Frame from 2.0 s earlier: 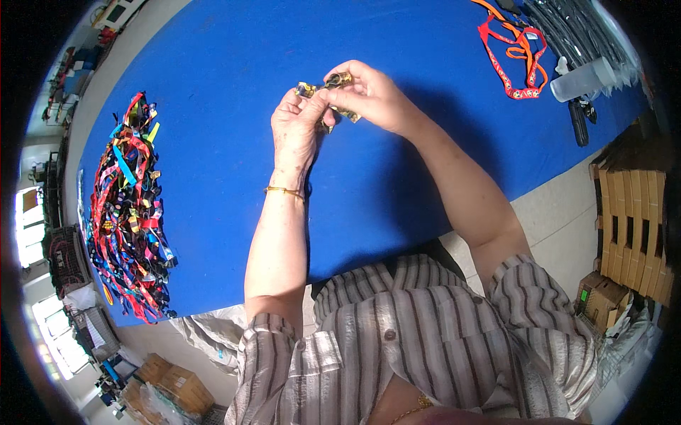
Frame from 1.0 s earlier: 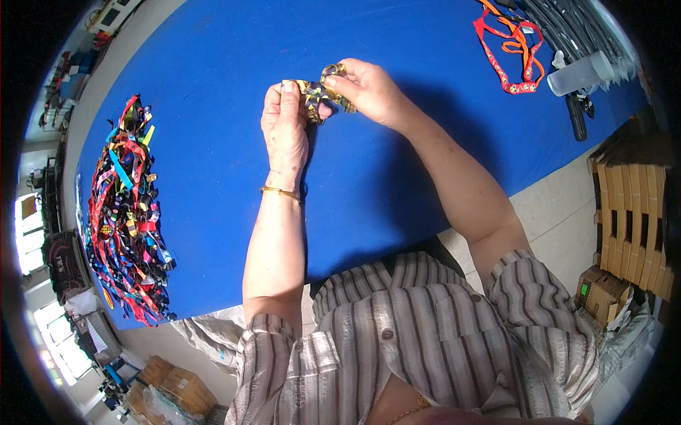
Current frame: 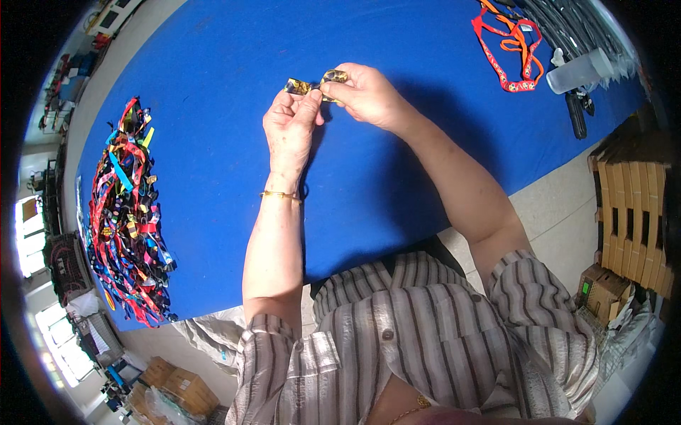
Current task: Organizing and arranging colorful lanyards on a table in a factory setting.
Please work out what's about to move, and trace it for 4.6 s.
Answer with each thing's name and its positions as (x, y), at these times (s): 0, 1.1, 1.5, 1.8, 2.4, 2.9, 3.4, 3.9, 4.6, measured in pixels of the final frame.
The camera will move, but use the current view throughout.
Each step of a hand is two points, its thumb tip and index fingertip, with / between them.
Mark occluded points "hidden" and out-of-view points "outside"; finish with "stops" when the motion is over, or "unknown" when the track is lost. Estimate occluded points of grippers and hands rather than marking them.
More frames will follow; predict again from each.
yellow and black patterned ribbon: (316, 87) (319, 103) (319, 102) (320, 101) (319, 102) (319, 99) (312, 99) (314, 102) (317, 99)
left hand: (318, 92)/(316, 99) (315, 124)/(314, 102) (324, 133)/(314, 104) (328, 133)/(317, 104) (326, 131)/(319, 103) (328, 129)/(322, 97) (334, 133)/(323, 98) (333, 135)/(326, 101) (332, 126)/(324, 98)
right hand: (323, 86)/(326, 90) (338, 116)/(335, 90) (334, 97)/(339, 91) (336, 87)/(347, 85) (337, 87)/(346, 80) (345, 80)/(348, 80) (307, 77)/(305, 72) (306, 90)/(308, 87) (314, 34)/(309, 33)

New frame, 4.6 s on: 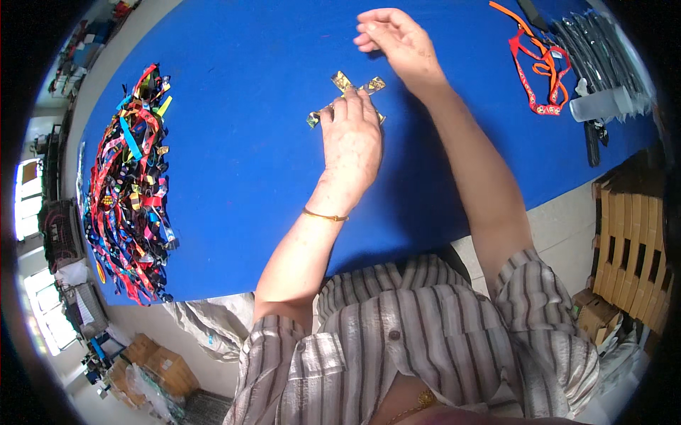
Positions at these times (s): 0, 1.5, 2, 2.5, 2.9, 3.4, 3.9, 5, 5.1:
left hand: (366, 119)/(361, 91) (361, 135)/(377, 107) (364, 133)/(379, 106) (365, 135)/(379, 105) (366, 134)/(379, 106) (363, 137)/(375, 108) (364, 139)/(374, 110) (358, 137)/(374, 106) (356, 139)/(374, 105)
right hand: (364, 25)/(357, 23) (324, 61)/(324, 75) (328, 60)/(321, 72) (328, 60)/(320, 70) (326, 57)/(319, 66) (354, 85)/(352, 80) (356, 87)/(356, 82) (380, 57)/(383, 53) (382, 56)/(384, 52)

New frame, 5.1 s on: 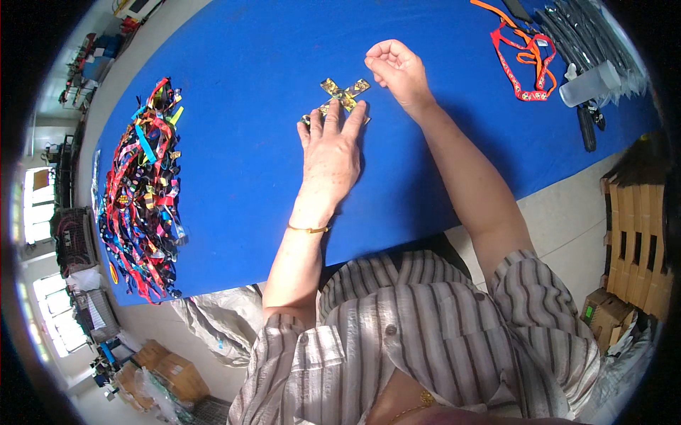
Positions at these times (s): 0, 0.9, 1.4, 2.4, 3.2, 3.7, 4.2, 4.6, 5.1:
right hand: (366, 61)/(369, 57) (378, 54)/(377, 50) (380, 55)/(377, 51) (375, 53)/(374, 54) stops

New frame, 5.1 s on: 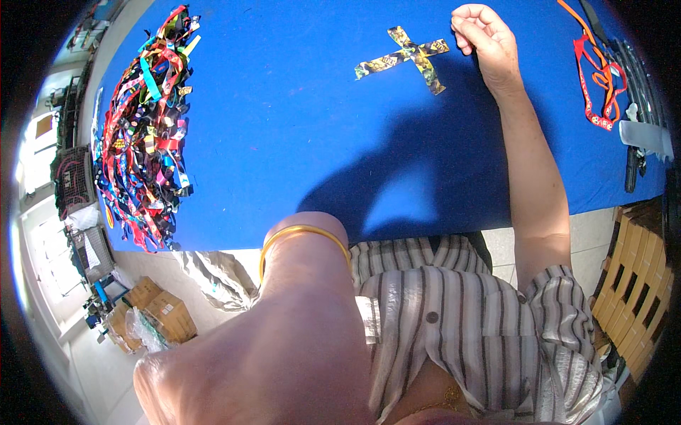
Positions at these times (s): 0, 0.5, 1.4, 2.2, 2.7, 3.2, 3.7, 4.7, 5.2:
yellow and black patterned ribbon: (410, 52) (410, 52) (410, 52) (410, 52) (416, 55) outside outside outside outside
right hand: (459, 18)/(457, 17) (460, 19)/(458, 17) (455, 19)/(455, 17) (456, 29)/(456, 25) (441, 54)/(442, 45) outside outside outside outside

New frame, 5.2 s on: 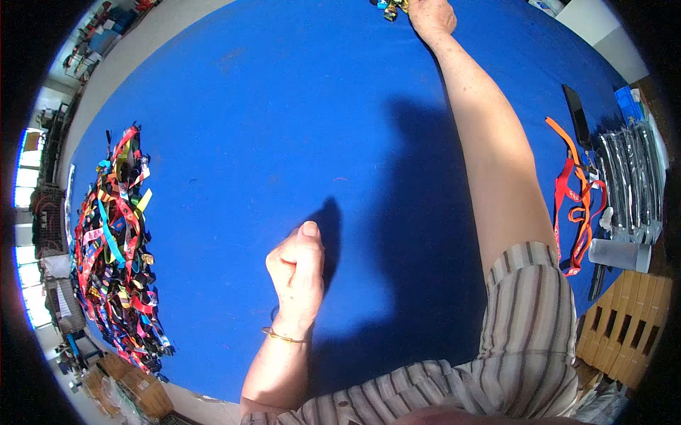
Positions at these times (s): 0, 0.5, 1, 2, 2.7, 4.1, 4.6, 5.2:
right hand: outside (408, 4)/(411, 2) (407, 12)/(403, 3) (402, 5)/outside (408, 5)/(407, 0) (450, 74)/(449, 56) (403, 159)/(416, 125) (401, 163)/(415, 129)

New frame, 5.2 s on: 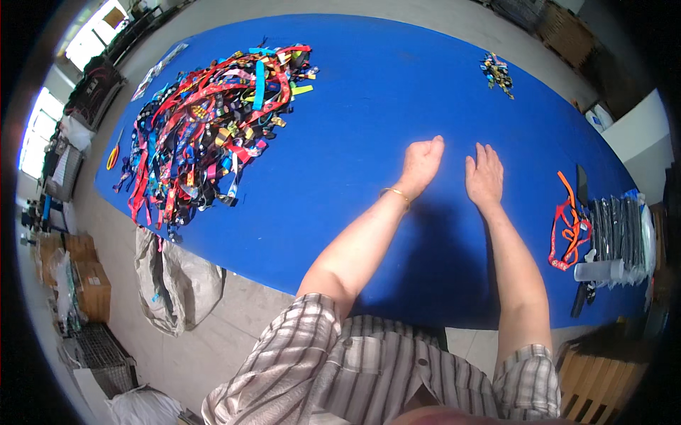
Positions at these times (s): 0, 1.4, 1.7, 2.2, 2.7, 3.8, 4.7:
red printed ribbon: (285, 97) (280, 94) (277, 91) (383, 145) (438, 168) (463, 197) (472, 208)
left hand: (438, 136)/(431, 162) (276, 113)/(272, 102) (273, 111)/(270, 105) (402, 162)/(405, 154) (456, 192)/(462, 185) (452, 178)/(454, 180) (463, 194)/(465, 190)

